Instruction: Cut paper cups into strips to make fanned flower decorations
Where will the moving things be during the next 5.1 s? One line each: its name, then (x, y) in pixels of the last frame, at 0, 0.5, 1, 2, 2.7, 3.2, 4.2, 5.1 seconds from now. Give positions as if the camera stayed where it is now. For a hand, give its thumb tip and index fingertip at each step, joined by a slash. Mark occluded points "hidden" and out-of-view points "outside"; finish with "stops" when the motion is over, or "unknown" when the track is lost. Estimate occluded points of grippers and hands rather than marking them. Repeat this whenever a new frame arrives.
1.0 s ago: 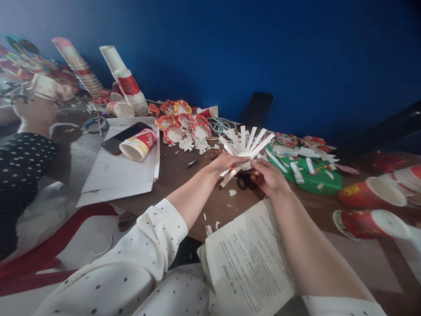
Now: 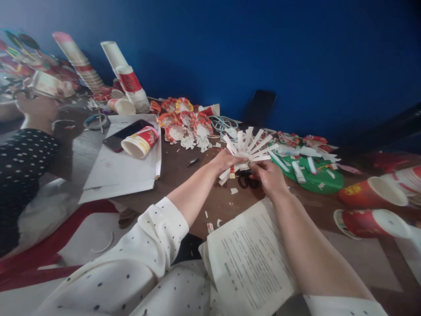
paper cup cut into fanned strips: (243, 156) (245, 156) (247, 157) (251, 157) (252, 157) (251, 158) (250, 161) (254, 151)

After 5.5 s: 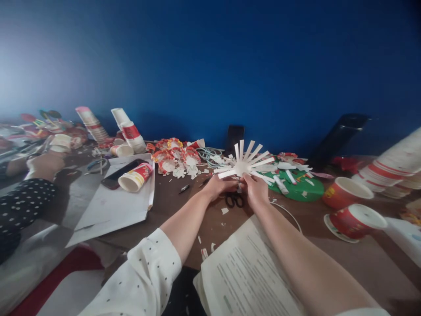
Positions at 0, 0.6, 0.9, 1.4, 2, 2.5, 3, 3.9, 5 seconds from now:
paper cup cut into fanned strips: (242, 167) (250, 163) (253, 164) (234, 167) (234, 167) (231, 167) (233, 166) (243, 170) (238, 174)
left hand: (241, 182)/(238, 176) (235, 176)/(229, 177) (233, 173)/(226, 172) (233, 173)/(230, 172) (235, 172)/(233, 173) (231, 172)/(227, 171) (232, 172)/(230, 172) (233, 170)/(237, 173) (236, 180)/(234, 177)
right hand: (243, 173)/(242, 177) (249, 171)/(249, 173) (250, 171)/(251, 172) (235, 174)/(236, 174) (235, 175)/(237, 177) (234, 171)/(235, 173) (236, 169)/(236, 170) (247, 168)/(246, 172) (243, 170)/(244, 173)

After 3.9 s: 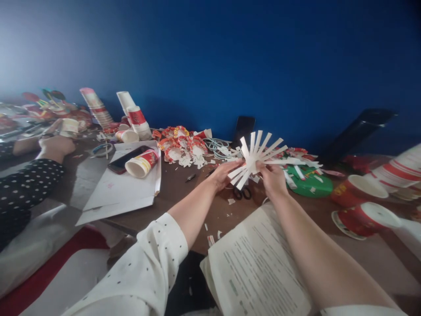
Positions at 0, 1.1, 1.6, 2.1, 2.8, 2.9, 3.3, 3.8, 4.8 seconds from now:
paper cup cut into fanned strips: (253, 162) (246, 166) (226, 147) (223, 146) (213, 142) (213, 143) (216, 143) stops
black-handled scissors: (241, 190) (241, 190) (240, 188) (237, 186) (246, 171) (245, 173) stops
left hand: (242, 161)/(246, 165) (244, 171)/(241, 169) (226, 153)/(225, 153) (224, 150)/(222, 151) (217, 149)/(216, 150) (217, 149)/(216, 150) (220, 148)/(218, 150) stops
right hand: (257, 160)/(255, 165) (253, 162)/(252, 165) (236, 185)/(241, 183) (242, 194)/(240, 189) (242, 176)/(241, 172) (240, 178)/(240, 174) stops

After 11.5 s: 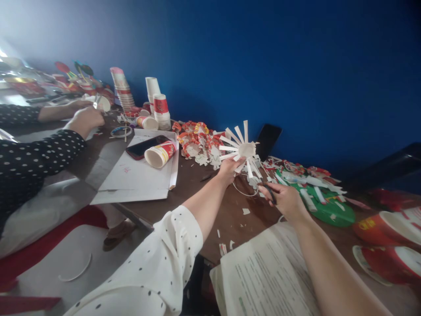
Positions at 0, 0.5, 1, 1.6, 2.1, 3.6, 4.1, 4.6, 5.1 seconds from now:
paper cup cut into fanned strips: (247, 150) (250, 152) (250, 153) (251, 154) (254, 155) (265, 170) (248, 153) (234, 147) (227, 145)
black-handled scissors: (267, 187) (267, 187) (266, 187) (267, 187) (295, 175) (288, 180) (274, 182) stops
left hand: (249, 156)/(244, 159) (250, 159)/(247, 163) (250, 159)/(247, 163) (251, 159)/(247, 163) (254, 162)/(252, 161) (261, 172)/(256, 171) (247, 159)/(244, 160) (236, 154)/(233, 157) (229, 155)/(229, 158)
right hand: (258, 187)/(257, 185) (258, 186)/(257, 184) (257, 186)/(256, 185) (258, 186)/(257, 187) (278, 177)/(281, 172) (276, 177)/(276, 176) (272, 189)/(278, 186) (280, 191)/(279, 190) (269, 185)/(265, 182)

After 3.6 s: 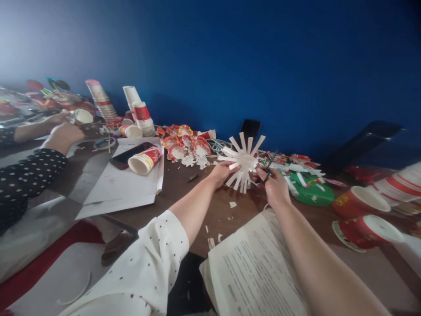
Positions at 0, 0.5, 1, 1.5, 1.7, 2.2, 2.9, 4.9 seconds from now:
paper cup cut into fanned strips: (247, 162) (230, 149) (216, 145) (210, 144) (208, 146) (234, 154) (241, 157) (240, 157)
black-handled scissors: (268, 169) (259, 173) (258, 174) (256, 175) (262, 173) (261, 176) stops
left hand: (243, 166)/(240, 165) (230, 155)/(227, 156) (219, 151)/(216, 154) (212, 153)/(213, 155) (210, 155)/(212, 157) (230, 160)/(232, 161) (236, 163)/(236, 167) (238, 163)/(236, 166)
right hand: (256, 167)/(258, 167) (257, 180)/(263, 177) (264, 181)/(264, 180) (253, 176)/(250, 174) (268, 174)/(265, 171) (263, 179)/(263, 181) (262, 181)/(263, 183) (265, 179)/(267, 181)

